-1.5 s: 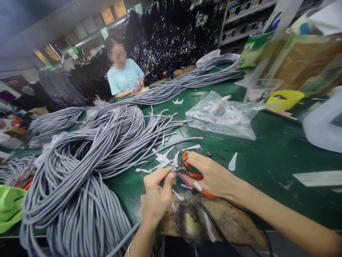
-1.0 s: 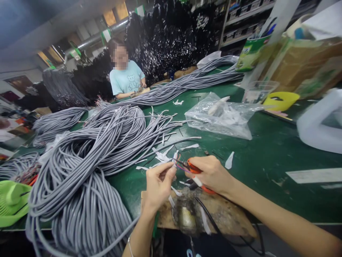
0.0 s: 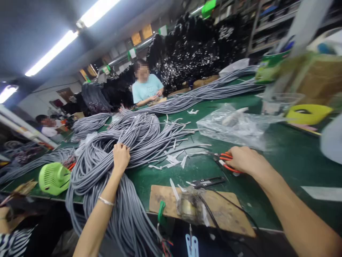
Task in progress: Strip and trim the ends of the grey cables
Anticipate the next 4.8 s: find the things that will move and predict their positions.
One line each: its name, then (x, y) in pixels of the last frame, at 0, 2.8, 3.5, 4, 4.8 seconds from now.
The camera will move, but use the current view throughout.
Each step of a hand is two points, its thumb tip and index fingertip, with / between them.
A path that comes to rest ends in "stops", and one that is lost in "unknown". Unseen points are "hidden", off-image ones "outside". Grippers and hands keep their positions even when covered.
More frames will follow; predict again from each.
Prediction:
orange-handled scissors: (227, 160) (238, 162) stops
grey cable: hidden (180, 157) (189, 154) (189, 160) (186, 157)
left hand: (129, 147)/(129, 149) (173, 159)/(178, 155) (189, 157)/(195, 158) (190, 163)/(196, 162) (186, 158)/(189, 156)
right hand: (228, 159)/(227, 163) (187, 162)/(182, 155) (192, 147)/(193, 153) (188, 152)/(194, 158) (191, 155)/(195, 169)

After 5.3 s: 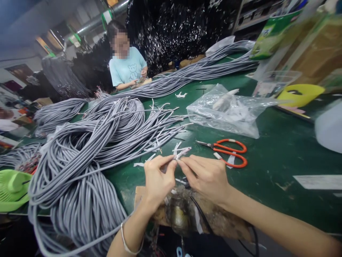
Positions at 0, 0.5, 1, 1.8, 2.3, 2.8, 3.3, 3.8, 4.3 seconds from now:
grey cable: (175, 159) (169, 152) (174, 156) (169, 156) (171, 158) (173, 156) (173, 157) (177, 157) (171, 156)
left hand: (174, 161)/(178, 159) (167, 153)/(169, 154) (174, 158)/(175, 156) (169, 155)/(174, 159) (174, 155)/(176, 163) (175, 156)/(177, 153) (175, 156)/(179, 168) (178, 162)/(182, 154) (171, 157)/(175, 159)
right hand: (180, 160)/(179, 165) (182, 181)/(177, 190) (185, 158)/(184, 165) (183, 155)/(182, 163) (181, 157)/(182, 168) (182, 157)/(184, 169) (180, 159)/(185, 174) (183, 155)/(184, 168) (186, 153)/(184, 158)

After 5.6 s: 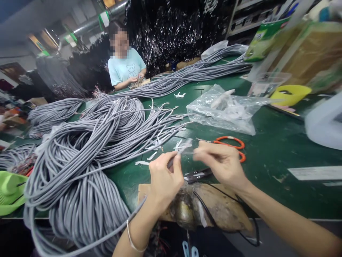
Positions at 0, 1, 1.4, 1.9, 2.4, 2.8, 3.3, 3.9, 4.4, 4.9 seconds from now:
grey cable: (174, 157) (174, 150) (171, 148) (166, 153) (172, 148) (169, 153) (177, 153) (179, 154) (179, 159) (175, 156)
thin black sleeve tube: hidden hidden hidden hidden hidden hidden (193, 150) (202, 137) (196, 150) (191, 163)
left hand: (172, 154)/(176, 154) (173, 151)/(176, 156) (172, 150)/(173, 150) (159, 143)/(171, 149) (174, 149)/(176, 150) (172, 152)/(175, 154) (184, 152)/(182, 159) (184, 152)/(191, 163) (183, 150)/(180, 155) (174, 146)/(177, 147)
right hand: (217, 147)/(213, 160) (179, 148)/(176, 153) (181, 146)/(178, 152) (186, 146)/(181, 150) (180, 149)/(180, 159) (203, 145)/(198, 153) (181, 147)/(186, 158) (190, 137)/(183, 143) (188, 147)/(182, 150) (183, 154)/(174, 158)

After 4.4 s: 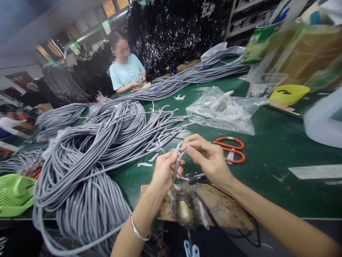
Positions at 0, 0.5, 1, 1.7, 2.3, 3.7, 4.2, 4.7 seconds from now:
thin black sleeve tube: (194, 152) (190, 164) (207, 150) (202, 160) hidden hidden hidden hidden
left hand: (181, 152)/(179, 156) (172, 149)/(176, 149) (184, 156)/(186, 168) (181, 161)/(189, 158) (177, 162)/(184, 158) (170, 159)/(175, 152) (172, 159)/(177, 155) (174, 157)/(180, 160)
right hand: (185, 148)/(180, 152) (182, 155)/(173, 160) (190, 148)/(187, 151) (187, 154)/(197, 164) (183, 153)/(202, 165) (187, 152)/(189, 156) (184, 153)/(188, 157) (191, 148)/(185, 147)

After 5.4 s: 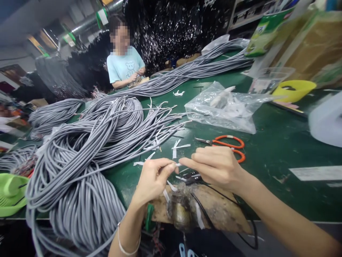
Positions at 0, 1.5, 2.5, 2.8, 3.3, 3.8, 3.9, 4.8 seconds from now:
grey cable: (175, 166) (170, 166) (172, 165) (174, 167) (174, 159) (168, 159) stops
thin black sleeve tube: hidden hidden hidden hidden (201, 172) (195, 165) (201, 158) (184, 182)
left hand: (173, 164)/(177, 175) (168, 165)/(167, 179) (170, 163)/(170, 178) (171, 166)/(171, 180) (171, 158)/(175, 164) (165, 159)/(165, 143) (168, 161)/(168, 145) (165, 158)/(172, 154)
right hand: (192, 160)/(183, 162) (179, 167)/(178, 171) (190, 166)/(178, 164) (189, 164)/(179, 163) (182, 163)/(182, 171) (183, 160)/(184, 165) (179, 157)/(174, 148) (178, 165)/(179, 172)

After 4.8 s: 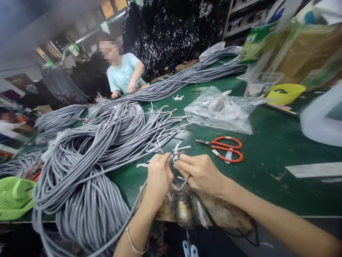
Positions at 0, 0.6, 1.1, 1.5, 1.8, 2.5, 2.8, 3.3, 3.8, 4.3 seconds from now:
orange-handled scissors: (224, 148) (224, 148) (224, 148) (224, 148) (224, 148) (224, 148) (224, 148) (224, 148) (227, 144) (212, 148)
grey cable: (170, 157) (174, 157) (171, 154) (171, 161) (172, 163) (181, 164) (173, 165) (169, 169) (176, 157) (170, 158)
black cutting tool: (191, 178) (191, 178) (198, 177) (186, 163) (189, 165) (202, 163) (199, 165) (197, 159) (195, 167) (195, 167)
left hand: (167, 159)/(174, 155) (173, 157)/(176, 157) (174, 158)/(172, 150) (169, 167)/(170, 178) (171, 167)/(175, 181) (181, 165)/(185, 164) (184, 161)/(182, 160) (174, 157)/(174, 156) (181, 158)/(177, 158) (171, 157)/(176, 160)
right hand: (180, 164)/(181, 171) (192, 159)/(190, 168) (204, 168)/(195, 172) (183, 162)/(177, 168) (181, 162)/(180, 173) (187, 156)/(193, 169) (186, 159)/(183, 162) (184, 158)/(185, 164) (210, 153)/(203, 146) (200, 148)/(207, 150)

